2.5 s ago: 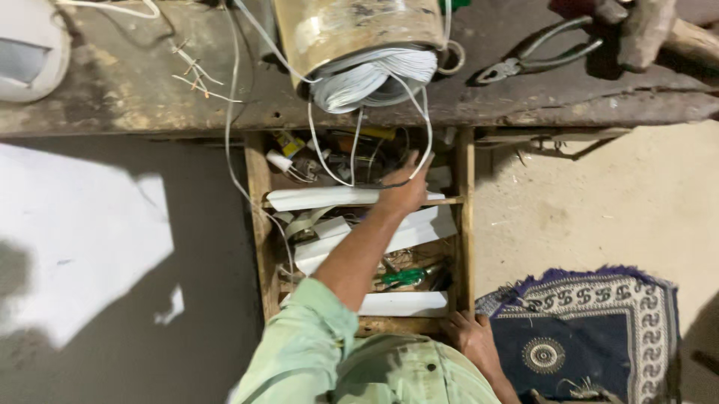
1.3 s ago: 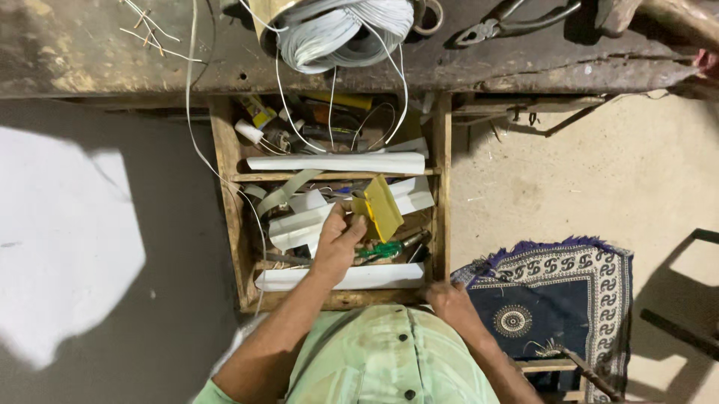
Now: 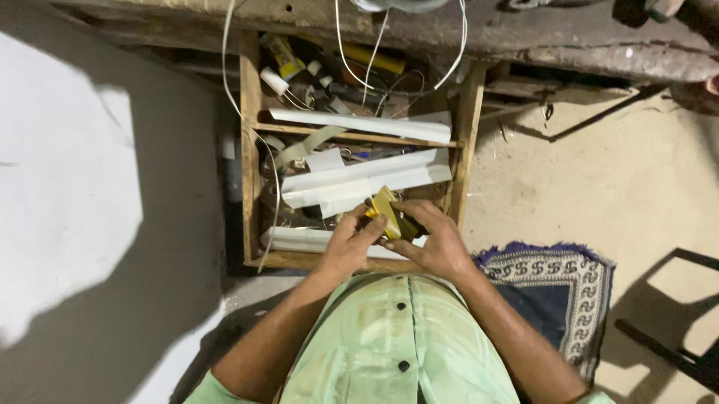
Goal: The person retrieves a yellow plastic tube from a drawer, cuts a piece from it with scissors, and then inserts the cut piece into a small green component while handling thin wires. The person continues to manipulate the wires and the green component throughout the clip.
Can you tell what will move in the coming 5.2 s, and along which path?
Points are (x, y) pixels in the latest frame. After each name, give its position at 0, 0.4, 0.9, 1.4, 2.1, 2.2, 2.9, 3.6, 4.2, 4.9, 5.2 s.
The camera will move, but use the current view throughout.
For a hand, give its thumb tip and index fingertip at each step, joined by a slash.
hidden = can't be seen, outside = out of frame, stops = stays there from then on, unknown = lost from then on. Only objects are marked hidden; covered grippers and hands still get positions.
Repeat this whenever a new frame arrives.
wooden drawer: (357, 159) (357, 159) (357, 159) (357, 159) (357, 159) (357, 159) (354, 143) (349, 187) (356, 182) (357, 167) (353, 159)
folded yellow sheet piece: (388, 213) (388, 214) (400, 204) (401, 190) (402, 194) (403, 196) (398, 218) (396, 282) (451, 152) (405, 100) (405, 100)
grey-green curved strip: (306, 146) (306, 146) (306, 146) (306, 146) (306, 146) (306, 146) (306, 146) (306, 146) (306, 146) (307, 134) (330, 112)
left hand: (381, 219)/(387, 213) (380, 217)/(366, 201) (392, 212)/(379, 209) (386, 201)/(383, 196) (397, 191)/(384, 177) (397, 195)/(385, 174) (338, 241)/(336, 226) (336, 303)/(336, 292) (338, 297)/(336, 289) (314, 165)/(313, 160) (339, 140)/(331, 126)
right hand: (390, 247)/(397, 204) (392, 246)/(395, 202) (404, 233)/(413, 203) (424, 201)/(411, 193) (428, 179)/(421, 177) (430, 177)/(419, 183) (409, 216)/(413, 215) (406, 283)/(409, 284) (456, 160)/(463, 146) (426, 219)/(430, 214) (429, 214)/(432, 206)

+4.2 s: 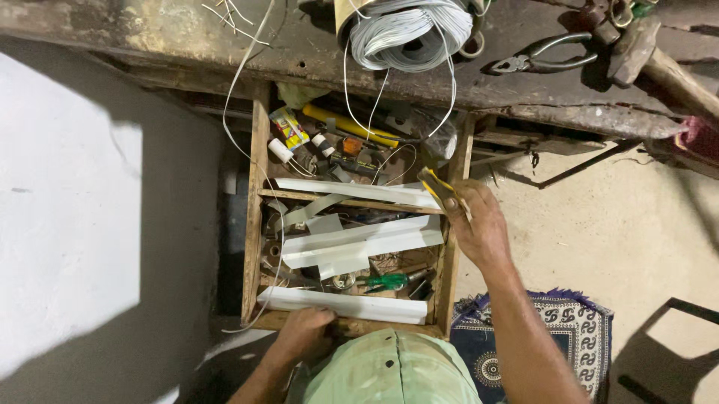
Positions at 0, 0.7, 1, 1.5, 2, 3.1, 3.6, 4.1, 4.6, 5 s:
wooden drawer: (354, 219) (356, 205) (352, 197) (356, 196) (359, 203) (356, 203) (361, 189) stops
yellow plastic tube: (351, 126) (351, 126) (351, 126) (351, 126) (366, 77) (290, 98) (364, 178) (403, 228) (448, 243) (490, 243)
folded yellow sheet piece: (444, 193) (402, 134) stops
grey-green curved strip: (312, 208) (316, 186) (333, 167) (333, 160) hidden hidden (330, 161) stops
left hand: (331, 336)/(330, 327) (315, 201)/(314, 197) (339, 179)/(332, 166) (343, 168)/(337, 157) (371, 130)/(368, 130) (331, 186)/(331, 165) (386, 241)/(387, 217) (404, 260)/(399, 242) (348, 233)/(348, 225) (330, 212)/(331, 208)
right hand: (448, 200)/(455, 188) (421, 257)/(424, 252) (423, 252)/(426, 244) (447, 247)/(462, 240) (432, 281)/(450, 264) (434, 276)/(450, 263) (437, 257)/(454, 227) (403, 280)/(407, 263) (432, 276)/(443, 262) (459, 262)/(473, 254)

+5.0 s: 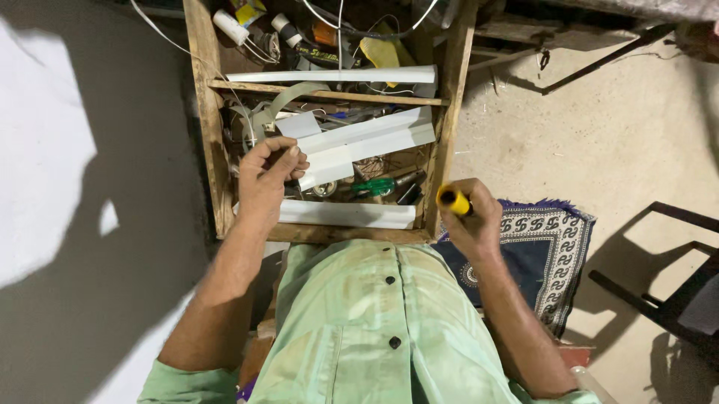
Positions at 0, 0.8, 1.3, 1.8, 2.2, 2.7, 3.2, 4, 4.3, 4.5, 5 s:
wooden drawer: (328, 123) (328, 123) (328, 123) (330, 114) (322, 114) (322, 114) (322, 114) (321, 105) (320, 121) (320, 132) (326, 143)
yellow plastic tube: (455, 201) (478, 191) (460, 179) (446, 176) (458, 175) (418, 163) (431, 175) (383, 186) (380, 203) (379, 221) (374, 247)
long loose white wire: (208, 65) (196, 63) (184, 53) (239, 55) (208, 56) (189, 75) (170, 36) (166, 51) stops
left hand: (294, 150)/(295, 145) (209, 130)/(210, 125) (238, 139)/(230, 128) (342, 215)/(346, 204) (307, 156)/(299, 139) (406, 197)/(405, 171) (328, 139)/(333, 138) (308, 192)/(296, 189) (306, 206)/(290, 199) (307, 220)/(290, 213) (266, 158)/(264, 149)
right hand: (437, 197)/(452, 190) (451, 198)/(461, 195) (440, 194)/(451, 184) (432, 194)/(444, 178) (436, 195)/(448, 181) (397, 198)/(400, 178) (410, 201)/(420, 180) (404, 201)/(406, 185) (397, 217)/(402, 200) (395, 229)/(402, 218) (393, 251)/(398, 244)

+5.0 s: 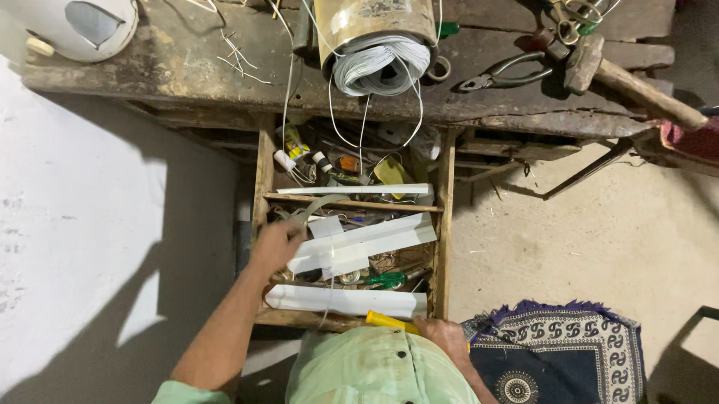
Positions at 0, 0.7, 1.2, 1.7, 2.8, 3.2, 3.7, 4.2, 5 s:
wooden drawer: (353, 224) (352, 230) (352, 226) (352, 223) (355, 220) (406, 116) stops
yellow plastic tube: (395, 324) (406, 329) (402, 324) (403, 320) (412, 286) (457, 163) (439, 186) (448, 183) (490, 150)
small yellow glue tube: (295, 144) (299, 150) (323, 185) (301, 138) (301, 138) hidden hidden hidden hidden
left hand: (304, 237)/(302, 230) (309, 152)/(298, 140) (302, 184)/(326, 170) (279, 177)/(246, 160) (271, 228)/(253, 214) (322, 192)/(320, 181) (418, 195)/(432, 158) (439, 166)/(443, 158) (483, 163)/(485, 142)
right hand: (415, 332)/(419, 325) (419, 342)/(426, 329) (421, 334)/(420, 316) (418, 331)/(419, 313) (424, 307)/(426, 292) (441, 179)/(453, 161) (415, 216)/(426, 199) (441, 209)/(452, 187) (505, 148)/(507, 129)

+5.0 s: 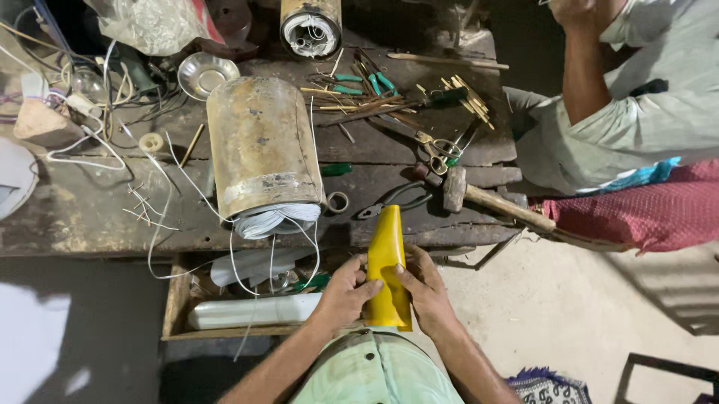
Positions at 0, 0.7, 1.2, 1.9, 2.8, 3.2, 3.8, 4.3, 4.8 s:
yellow plastic tube: (388, 269) (370, 229) (375, 225) (374, 231) (391, 245) (395, 248) (401, 247) (394, 250) (371, 246)
left hand: (383, 282)/(384, 262) (366, 234)/(366, 230) (373, 236)/(373, 226) (368, 242)/(372, 236) (378, 266)/(382, 254) (374, 272)/(378, 262) (371, 270)/(376, 249) stops
right hand: (398, 268)/(400, 247) (392, 260)/(391, 257) (415, 285)/(423, 268) (404, 268)/(410, 249) (390, 273)/(391, 257) (395, 275)/(405, 254) (401, 269)/(403, 246) (408, 258)/(400, 249) (392, 277)/(385, 268)

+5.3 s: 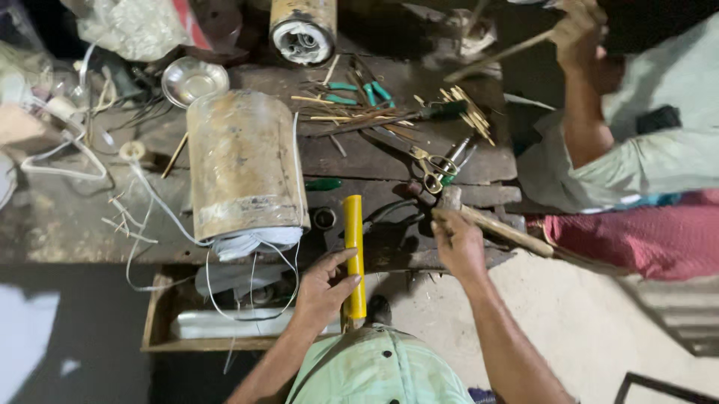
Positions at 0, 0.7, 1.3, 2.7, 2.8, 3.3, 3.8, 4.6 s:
yellow plastic tube: (355, 256) (377, 172) (369, 190) (372, 189) (372, 189) (373, 189) stops
brass-handled scissors: (418, 155) (414, 153) (440, 199) (403, 261) (401, 261) stops
left hand: (358, 280)/(356, 252) (381, 192)/(373, 172) (369, 209)/(349, 185) (373, 203)/(362, 187) (373, 205)/(362, 190) (374, 205)/(363, 190) (368, 212)/(360, 190) (372, 212)/(363, 192)
right hand: (437, 225)/(437, 212) (433, 165)/(433, 155) (449, 220)/(459, 226) (414, 290)/(407, 303) (411, 291)/(407, 304) (404, 292)/(405, 305) (409, 289)/(409, 303) (405, 277)/(407, 294)

